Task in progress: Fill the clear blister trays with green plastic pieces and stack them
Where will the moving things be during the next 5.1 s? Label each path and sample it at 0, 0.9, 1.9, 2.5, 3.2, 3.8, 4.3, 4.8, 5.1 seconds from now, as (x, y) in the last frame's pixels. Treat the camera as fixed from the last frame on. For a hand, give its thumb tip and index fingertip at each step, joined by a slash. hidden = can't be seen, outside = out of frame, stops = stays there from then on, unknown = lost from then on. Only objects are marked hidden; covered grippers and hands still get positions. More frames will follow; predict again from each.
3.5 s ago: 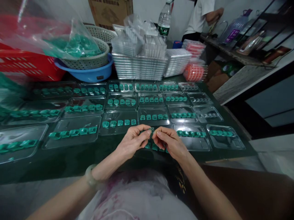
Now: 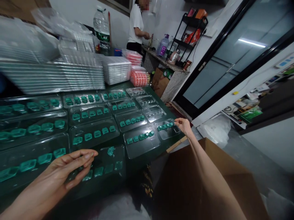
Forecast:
small green plastic piece: (175, 123) hidden (158, 135) stops
handful of green plastic pieces: hidden hidden hidden hidden (61, 178) (65, 177) (68, 177) (58, 172) (50, 175)
small green plastic piece: (111, 151) (111, 151) hidden (111, 155) (91, 157) (73, 162) (72, 158) (71, 154) (74, 154)
small green plastic piece: (85, 160) (85, 160) (82, 159) (80, 161) (78, 159) hidden hidden hidden hidden
left hand: (94, 156)/(93, 150) (42, 169)/(46, 169) (80, 164)/(89, 156) (83, 156)/(84, 162) (78, 157)/(81, 157) unknown
right hand: (175, 123)/(175, 121) (141, 136)/(138, 133) (97, 149)/(94, 145) (113, 157)/(111, 152) (96, 156)/(95, 153) (74, 165)/(70, 163) (65, 174)/(68, 173) (77, 154)/(79, 157) (80, 155)/(82, 158)

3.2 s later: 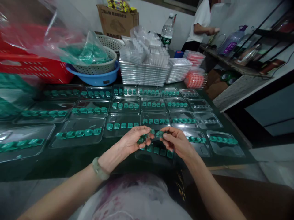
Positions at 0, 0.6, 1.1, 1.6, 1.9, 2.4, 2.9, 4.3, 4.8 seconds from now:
small green plastic piece: (159, 134) (151, 132) (152, 129) (154, 126) (153, 127) (154, 131) (155, 131) (154, 138) (153, 141)
right hand: (163, 135)/(161, 132) (152, 134)/(149, 131) (147, 137)/(147, 138) (158, 128)/(157, 130) (158, 129)/(157, 132) (161, 126)/(162, 131) (159, 132)/(160, 135) (156, 136)/(155, 139) (154, 143)/(156, 143)

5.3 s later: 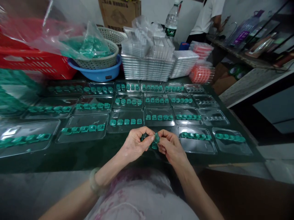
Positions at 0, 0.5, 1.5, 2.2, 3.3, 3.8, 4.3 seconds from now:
handful of green plastic pieces: (144, 137) (144, 137) (147, 137) (149, 140) (143, 141) (97, 111) (71, 117)
left hand: (156, 136)/(154, 139) (155, 139)/(152, 137) (156, 141)/(156, 138) (159, 140)/(157, 141) (145, 127)/(146, 130) (76, 96)/(95, 101) (57, 104)/(67, 96)
right hand: (158, 139)/(159, 140) (159, 138)/(160, 140) (159, 140)/(161, 136) (160, 142)/(159, 139) (148, 134)/(146, 139) (132, 101)/(116, 102) (98, 103)/(83, 104)

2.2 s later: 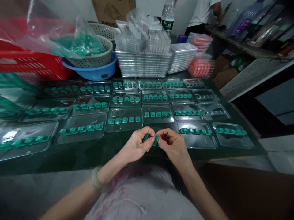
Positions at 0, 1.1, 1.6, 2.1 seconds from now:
handful of green plastic pieces: (147, 137) (141, 139) (90, 111) (64, 118)
left hand: (156, 137)/(155, 139) (142, 124)/(144, 128) (68, 96)/(88, 100) (48, 105)/(58, 96)
right hand: (158, 139)/(157, 136) (146, 132)/(144, 137) (127, 99)/(110, 101) (93, 103)/(77, 105)

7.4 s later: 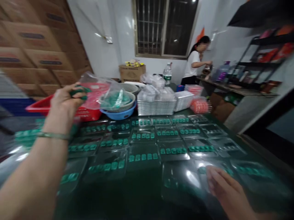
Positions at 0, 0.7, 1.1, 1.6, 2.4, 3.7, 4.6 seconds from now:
handful of green plastic pieces: (80, 94) (160, 158) (162, 160) (162, 156) (162, 164) (160, 171) (171, 175)
small green plastic piece: hidden hidden hidden (175, 156) hidden (171, 170) (176, 167)
left hand: (80, 88)/(80, 85) (163, 146)/(163, 144) (166, 151)/(165, 146) (175, 153)/(174, 158) (168, 151)/(168, 161) (169, 170)/(169, 179) (175, 169)/(178, 175)
right hand: (212, 172)/(208, 168) (171, 163)/(169, 157) (185, 158)/(182, 156) (182, 161)/(178, 157) (184, 155)/(182, 155) (175, 168)/(175, 166) (182, 167)/(176, 164)

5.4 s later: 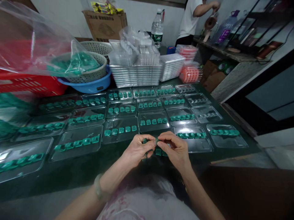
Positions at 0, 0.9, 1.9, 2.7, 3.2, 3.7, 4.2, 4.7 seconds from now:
handful of green plastic pieces: (145, 144) (140, 141) (142, 144) (157, 140) (155, 143) stops
small green plastic piece: (156, 141) (206, 113) (198, 117) hidden hidden hidden hidden hidden
small green plastic piece: hidden hidden hidden hidden (163, 137) (164, 137) (165, 142) (167, 144)
left hand: (159, 140)/(157, 145) (147, 130)/(150, 136) (149, 133)/(150, 136) (159, 128)/(167, 131) (160, 130)/(164, 134) (166, 136)/(165, 138) (166, 141)/(164, 145) (167, 143)/(166, 144)
right hand: (160, 143)/(159, 141) (204, 113)/(204, 112) (200, 115)/(198, 116) (178, 129)/(174, 123) (168, 138)/(165, 136) (166, 140)/(167, 137) (169, 143)/(164, 145) (172, 144)/(171, 148)

